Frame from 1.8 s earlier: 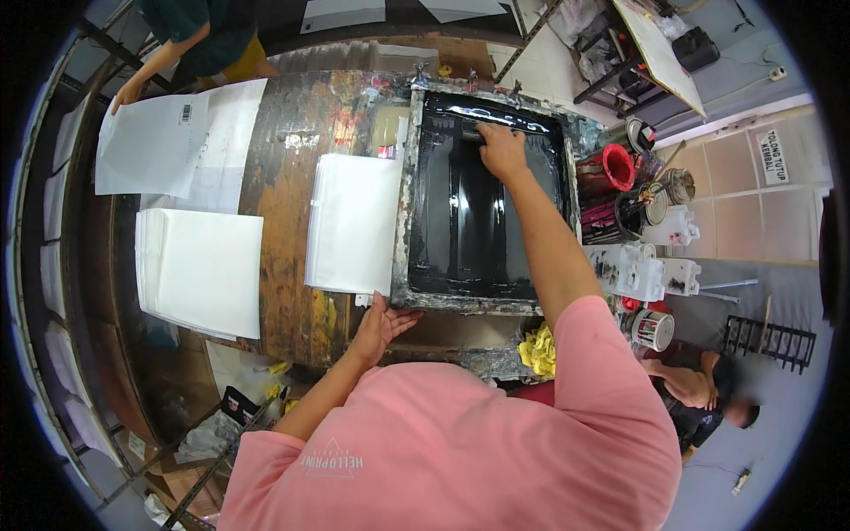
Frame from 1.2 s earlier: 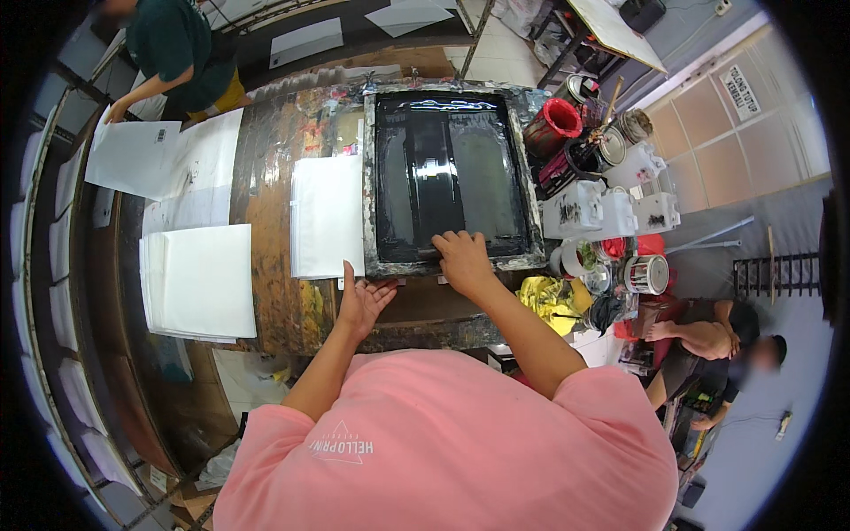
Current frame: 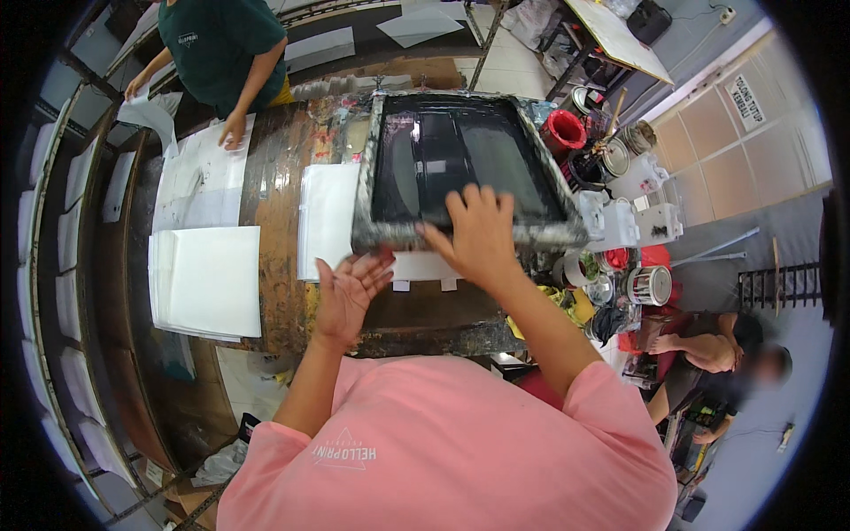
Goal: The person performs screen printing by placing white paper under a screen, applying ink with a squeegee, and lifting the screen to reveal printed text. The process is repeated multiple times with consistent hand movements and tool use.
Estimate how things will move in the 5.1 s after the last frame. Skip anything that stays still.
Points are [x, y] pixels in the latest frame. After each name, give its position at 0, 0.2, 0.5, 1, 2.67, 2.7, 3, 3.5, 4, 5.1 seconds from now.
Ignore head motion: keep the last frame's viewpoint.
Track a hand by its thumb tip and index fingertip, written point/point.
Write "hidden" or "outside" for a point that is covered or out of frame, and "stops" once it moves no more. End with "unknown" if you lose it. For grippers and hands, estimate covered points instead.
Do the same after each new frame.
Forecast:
ink-stained screen printing frame: [460, 170] [462, 138] [454, 123] [455, 134] [479, 138] [478, 137] [472, 132] [462, 129] [456, 178] [450, 182]
small black squeegee: [449, 222] [441, 146] [451, 96] [443, 108] [436, 112] [435, 111] [445, 103] [451, 102] [447, 221] [445, 245]
white sheet: [332, 220] [332, 220] [390, 221] [386, 222] [170, 104] stops
white sheet: hidden hidden hidden hidden [396, 223] [395, 221] [395, 225] [394, 221] [333, 223] [333, 223]
left hand: [313, 258]/[366, 245] [360, 242]/[359, 213] [376, 290]/[335, 264] [340, 260]/[334, 244] [460, 257]/[451, 242] [462, 258]/[452, 243] [430, 269]/[422, 242] [439, 273]/[429, 243] [322, 254]/[375, 252] [351, 266]/[390, 272]
right hand: [425, 227]/[452, 205] [417, 149]/[456, 136] [431, 95]/[471, 90] [423, 109]/[461, 102] [418, 115]/[458, 104] [417, 114]/[457, 102] [422, 107]/[461, 94] [426, 100]/[459, 89] [450, 234]/[452, 208] [441, 259]/[455, 235]

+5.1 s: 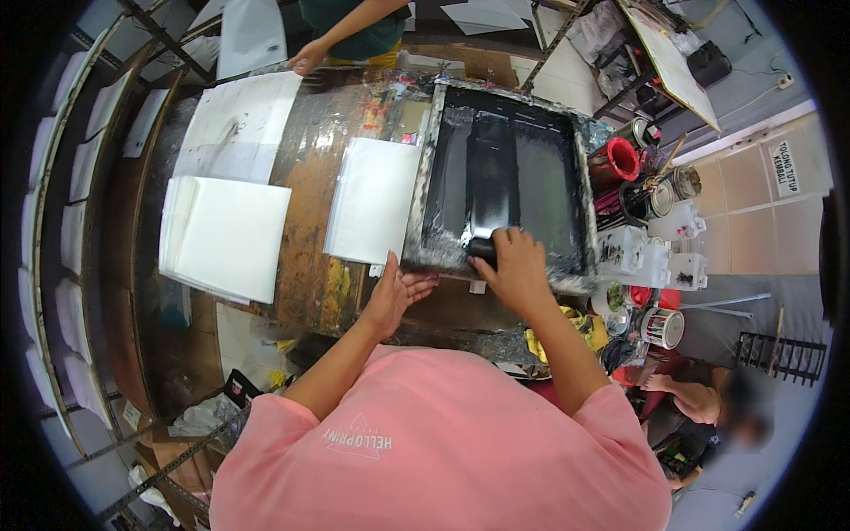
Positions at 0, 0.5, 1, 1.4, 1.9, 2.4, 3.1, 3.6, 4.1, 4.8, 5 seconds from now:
ink-stained screen printing frame: [505, 186] [527, 148] [532, 146] [543, 149] [547, 142] [526, 182] [496, 191] [501, 188] [536, 160] [540, 138] [545, 135]
small black squeegee: [486, 248] [535, 130] [532, 117] [522, 119] [536, 107] [498, 200] [478, 240] [489, 199] [520, 156] [537, 109] [540, 103]
white sheet: [375, 202] [375, 202] [430, 218] [384, 211] [273, 25] stops
white sheet: hidden hidden hidden [498, 243] [441, 216] [376, 197] [376, 197] [376, 197] [376, 197] [430, 214] [437, 218]
left hand: [386, 251]/[422, 262] [399, 269]/[363, 239] [406, 245]/[370, 216] [311, 222]/[283, 201] [464, 278]/[460, 247] [347, 220]/[410, 224] [381, 253]/[411, 274] [384, 252]/[415, 269] [384, 215]/[416, 196] [405, 264]/[367, 232] [406, 213]/[373, 188]
right hand: [479, 262]/[498, 240] [515, 124]/[550, 124] [514, 111]/[550, 112] [501, 117]/[540, 117] [513, 104]/[553, 102] [491, 212]/[510, 185] [481, 249]/[476, 231] [494, 215]/[489, 199] [500, 153]/[538, 152] [520, 101]/[552, 102] [519, 100]/[550, 101]

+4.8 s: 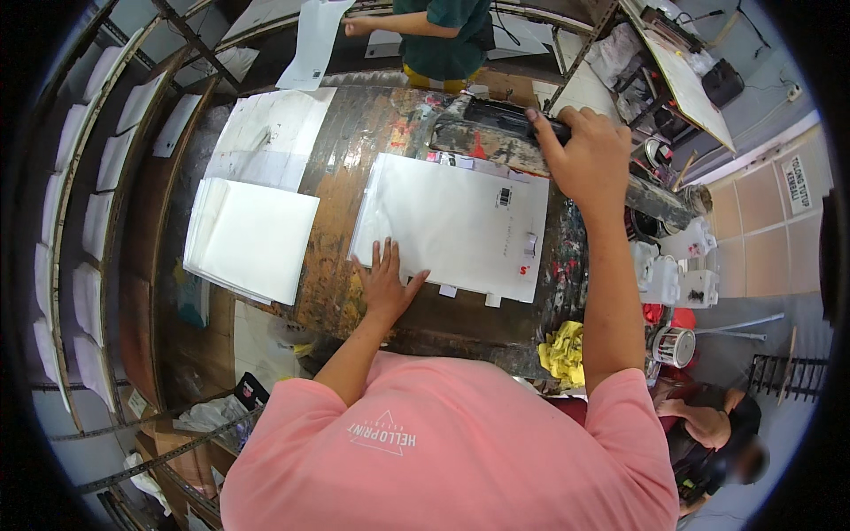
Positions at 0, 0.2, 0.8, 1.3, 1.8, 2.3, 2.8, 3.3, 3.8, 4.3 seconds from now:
ink-stained screen printing frame: [551, 153] [556, 150] [564, 150] [569, 155] [567, 164] [562, 147] [568, 154] [522, 200] stops
small black squeegee: [549, 126] [551, 121] [550, 117] [547, 115] [542, 129] [554, 117] [555, 125] [517, 194] [513, 161] [495, 269]
white sheet: [452, 226] [457, 227] [347, 49] stops
white sheet: hidden hidden [470, 231] [464, 230] [458, 226] [454, 228] [454, 226] [400, 212] stops
left hand: [426, 274]/[391, 241] [429, 224]/[399, 199] [467, 280]/[471, 259] [502, 279]/[497, 271] [487, 274]/[483, 250] [487, 284]/[485, 256] [493, 266]/[487, 233] [409, 258]/[442, 273] [414, 273]/[443, 283] [408, 259]/[437, 277]
right hand: [533, 119]/[563, 121] [531, 118]/[561, 120] [532, 111]/[551, 104] [528, 110]/[559, 108] [526, 126]/[560, 129] [534, 110]/[554, 100] [536, 120]/[567, 116] [523, 210]/[518, 189] [515, 174]/[514, 156] [498, 282]/[498, 262]

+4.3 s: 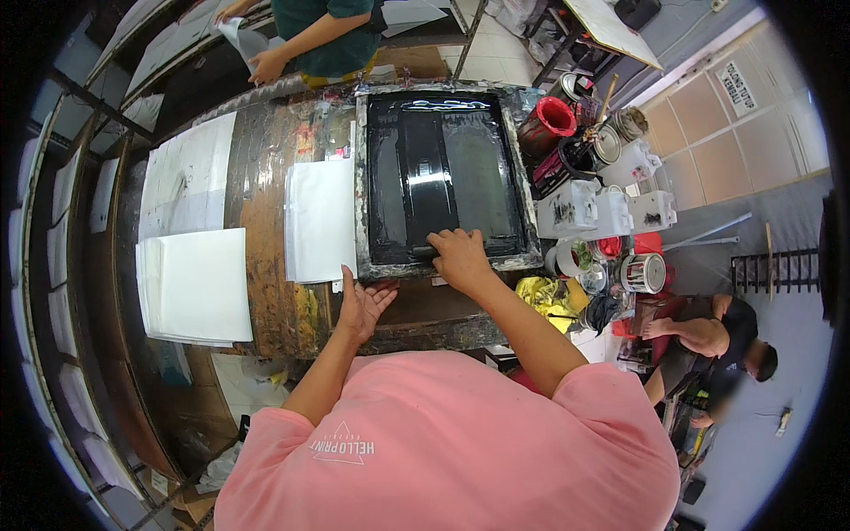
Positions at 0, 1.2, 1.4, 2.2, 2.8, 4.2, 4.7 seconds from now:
ink-stained screen printing frame: [444, 179] [441, 169] [443, 153] [439, 125] [464, 126] [440, 180] [437, 183]
small black squeegee: [432, 250] [430, 235] [427, 163] [428, 99] [425, 99] [435, 246] [422, 185]
white sheet: [321, 220] [321, 220] [321, 220] [379, 220] [308, 212] [261, 90] [261, 90]
left hand: [342, 266]/[378, 273] [334, 268]/[370, 262] [332, 249]/[364, 215] [367, 269]/[326, 249] [258, 249]/[236, 239] [338, 266]/[370, 283] [348, 271]/[387, 284]
right hand: [438, 262]/[433, 242] [424, 249]/[442, 220] [407, 170]/[445, 151] [404, 103]/[447, 89] [403, 102]/[448, 93] [446, 255]/[434, 236] [428, 191]/[420, 178]

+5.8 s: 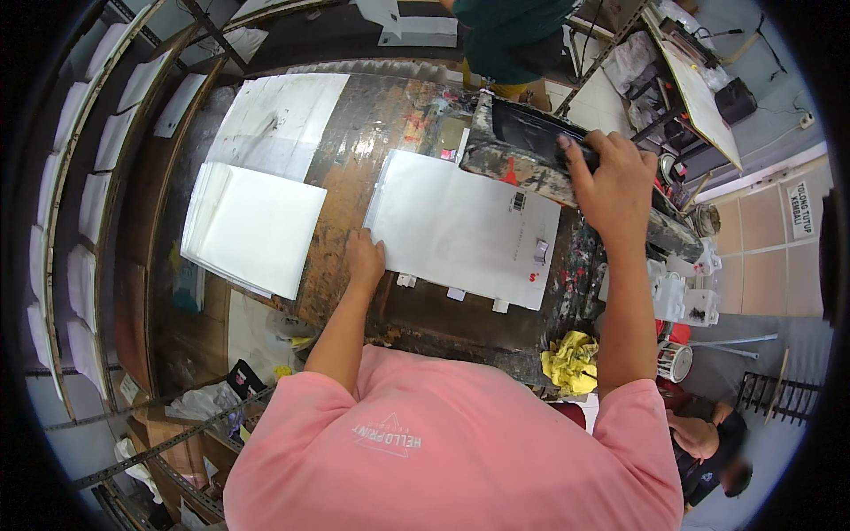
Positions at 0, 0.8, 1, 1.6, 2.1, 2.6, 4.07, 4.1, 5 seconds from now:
ink-stained screen printing frame: [568, 173] [585, 179] [591, 175] [585, 173] [585, 176] [537, 206] [529, 214] [529, 213] [555, 196]
small black squeegee: [579, 150] [563, 146] [568, 140] [573, 136] [566, 142] [520, 239] [499, 279] [501, 274] [539, 226]
white sheet: [462, 228] [465, 212] [432, 67] [432, 67] [432, 67] [432, 67] [432, 67] [432, 67] hidden
white sheet: hidden [521, 282] [521, 282] [473, 230] [464, 226] [410, 210] stops
left hand: [377, 240]/[366, 229] [347, 173]/[336, 174] [423, 222]/[414, 197] [496, 290]/[499, 261] [502, 280]/[496, 246] [409, 247]/[430, 265] [420, 264]/[438, 284] [422, 265]/[439, 286] [433, 249]/[454, 242]
right hand: [560, 144]/[590, 144] [548, 144]/[581, 146] [554, 137]/[585, 141] [551, 131]/[585, 136] [550, 139]/[582, 141] [527, 249]/[528, 228] [503, 282]/[502, 261] [504, 277]/[503, 257] [525, 223]/[555, 214]

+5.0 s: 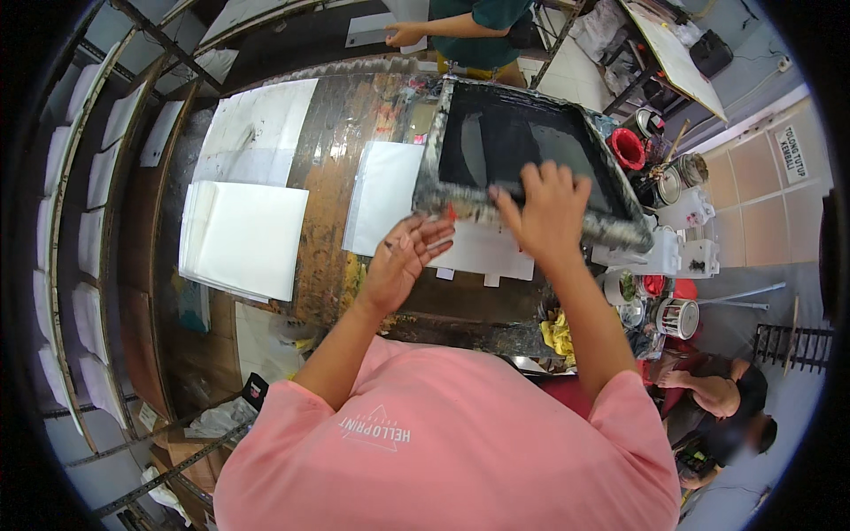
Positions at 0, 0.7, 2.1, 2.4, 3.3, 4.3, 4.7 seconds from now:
ink-stained screen printing frame: [525, 162] [538, 120] [551, 130] [542, 158] [509, 185] [531, 128] [539, 118]
small black squeegee: [513, 194] [538, 94] [527, 95] [515, 163] [496, 177] [537, 117] [545, 97]
white sheet: [392, 202] [447, 206] [381, 53] stops
white sheet: hidden hidden [450, 211] [460, 229] [460, 229] [445, 210] [447, 209]
left hand: [409, 231]/[432, 223] [370, 221]/[365, 220] [481, 265]/[479, 235] [389, 216]/[432, 188] [407, 253]/[434, 274] [367, 230]/[351, 216] [379, 219]/[369, 227]
right hand: [497, 192]/[527, 180] [515, 90]/[551, 90] [505, 93]/[543, 92] [493, 162]/[529, 139] [501, 187]/[496, 169] [517, 113]/[548, 108] [524, 91]/[557, 93]

